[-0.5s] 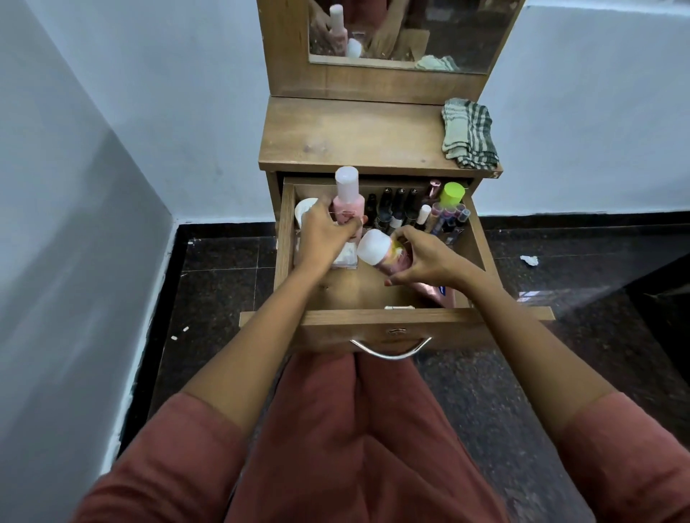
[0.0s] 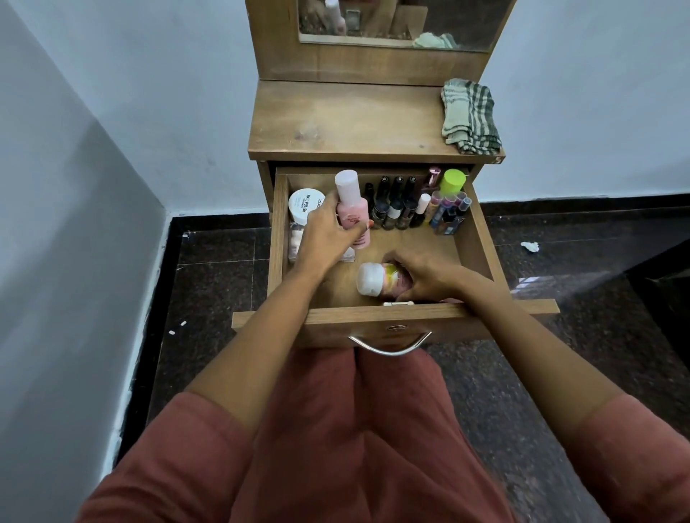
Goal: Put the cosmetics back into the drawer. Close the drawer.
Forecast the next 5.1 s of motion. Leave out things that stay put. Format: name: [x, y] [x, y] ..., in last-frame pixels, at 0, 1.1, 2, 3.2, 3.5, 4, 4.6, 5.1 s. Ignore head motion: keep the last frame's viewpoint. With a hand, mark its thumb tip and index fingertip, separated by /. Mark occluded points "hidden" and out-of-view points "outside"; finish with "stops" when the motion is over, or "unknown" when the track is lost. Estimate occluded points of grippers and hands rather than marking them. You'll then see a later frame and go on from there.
small pink bottle with pale cap: [351, 210] [367, 219] [425, 258] [424, 259] [424, 261] [443, 285] stops
pink Vaseline lotion tube: [395, 280] [419, 295] stops
left hand: [365, 223]/[347, 197] [381, 223]/[361, 219] [396, 256]/[393, 256] [401, 258]/[391, 260] [403, 259]/[393, 261] [402, 273]/[412, 262] [381, 358]/[380, 352] [372, 364]/[372, 365]
right hand: [392, 298]/[382, 261] [369, 240]/[380, 231] [439, 255]/[428, 244] [435, 257]/[419, 244] [434, 257]/[420, 244] [428, 256]/[417, 247] [398, 361]/[392, 353] [395, 357]/[394, 357]

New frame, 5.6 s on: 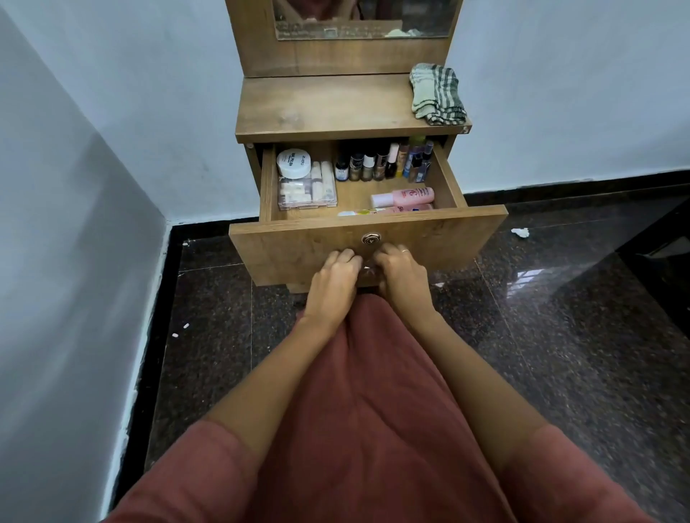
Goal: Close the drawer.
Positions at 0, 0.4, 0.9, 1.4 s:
wooden drawer with metal handle: [370, 240] [364, 204] [356, 171] [355, 168]
left hand: [347, 270]/[356, 264] [342, 228]/[348, 225] [334, 189]/[342, 188] [331, 182]/[340, 180]
right hand: [381, 268]/[374, 263] [378, 225]/[370, 220] [365, 188]/[360, 189] [362, 179]/[356, 180]

